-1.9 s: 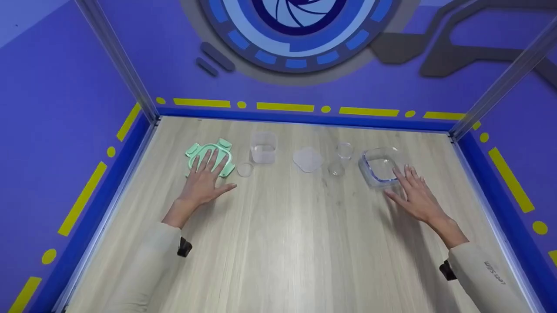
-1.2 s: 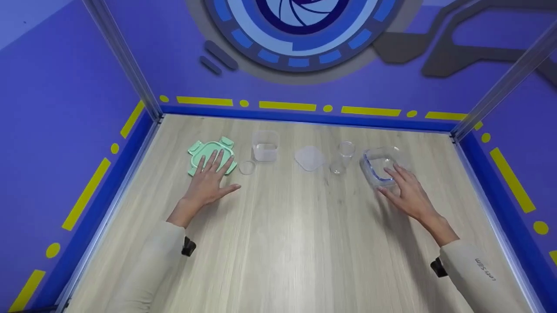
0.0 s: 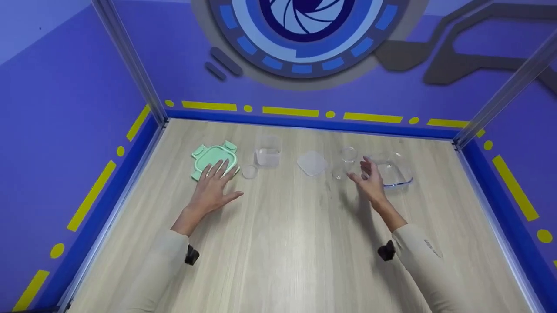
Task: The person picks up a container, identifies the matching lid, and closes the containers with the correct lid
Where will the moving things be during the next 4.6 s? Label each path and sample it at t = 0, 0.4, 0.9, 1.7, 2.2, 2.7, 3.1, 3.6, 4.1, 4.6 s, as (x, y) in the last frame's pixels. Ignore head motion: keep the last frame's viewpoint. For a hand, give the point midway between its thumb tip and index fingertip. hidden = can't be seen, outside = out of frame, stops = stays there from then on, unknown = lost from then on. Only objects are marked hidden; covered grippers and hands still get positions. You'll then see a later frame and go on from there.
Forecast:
tall clear cylindrical jar: (344, 164) (344, 164) (343, 164) (339, 174) (319, 182) (316, 182) (316, 182) stops
left hand: (242, 182) (242, 183) (242, 183) (244, 184) (247, 185) (250, 184) (254, 174) (257, 171) (259, 173) (262, 176)
right hand: (359, 169) (352, 164) (349, 164) (345, 173) (325, 183) (322, 183) stops

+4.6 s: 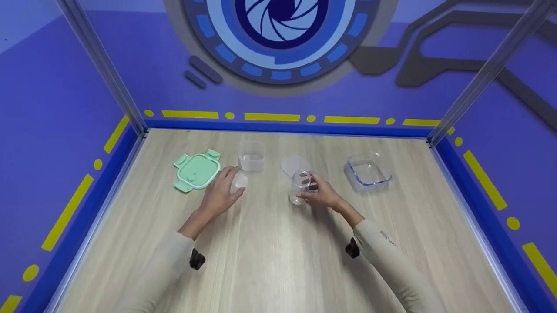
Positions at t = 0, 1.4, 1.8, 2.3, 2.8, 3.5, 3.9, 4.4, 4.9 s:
small round translucent lid: (239, 181) (282, 180) (286, 180) (291, 179) stops
left hand: (246, 182) (288, 181) (292, 181) (298, 181) stops

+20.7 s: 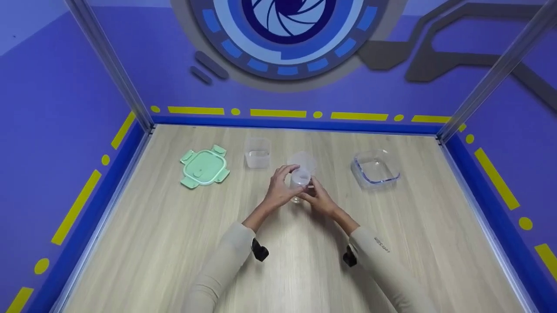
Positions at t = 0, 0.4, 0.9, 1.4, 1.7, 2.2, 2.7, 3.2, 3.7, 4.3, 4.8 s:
tall clear cylindrical jar: (298, 189) (299, 188) (299, 187) (298, 187) (298, 187) (298, 189) (299, 189) (297, 190) (303, 193) (330, 176) (333, 160)
small round translucent lid: (301, 177) (300, 176) (300, 176) (300, 175) (301, 176) (300, 177) (300, 178) (299, 179) (306, 181) (334, 164) (338, 150)
left hand: (305, 180) (305, 179) (306, 179) (305, 178) (305, 178) (304, 180) (307, 180) (305, 181) (298, 184) (257, 195) (248, 197)
right hand: (303, 187) (303, 188) (303, 188) (302, 187) (303, 186) (302, 188) (302, 190) (301, 190) (309, 192) (332, 181) (339, 165)

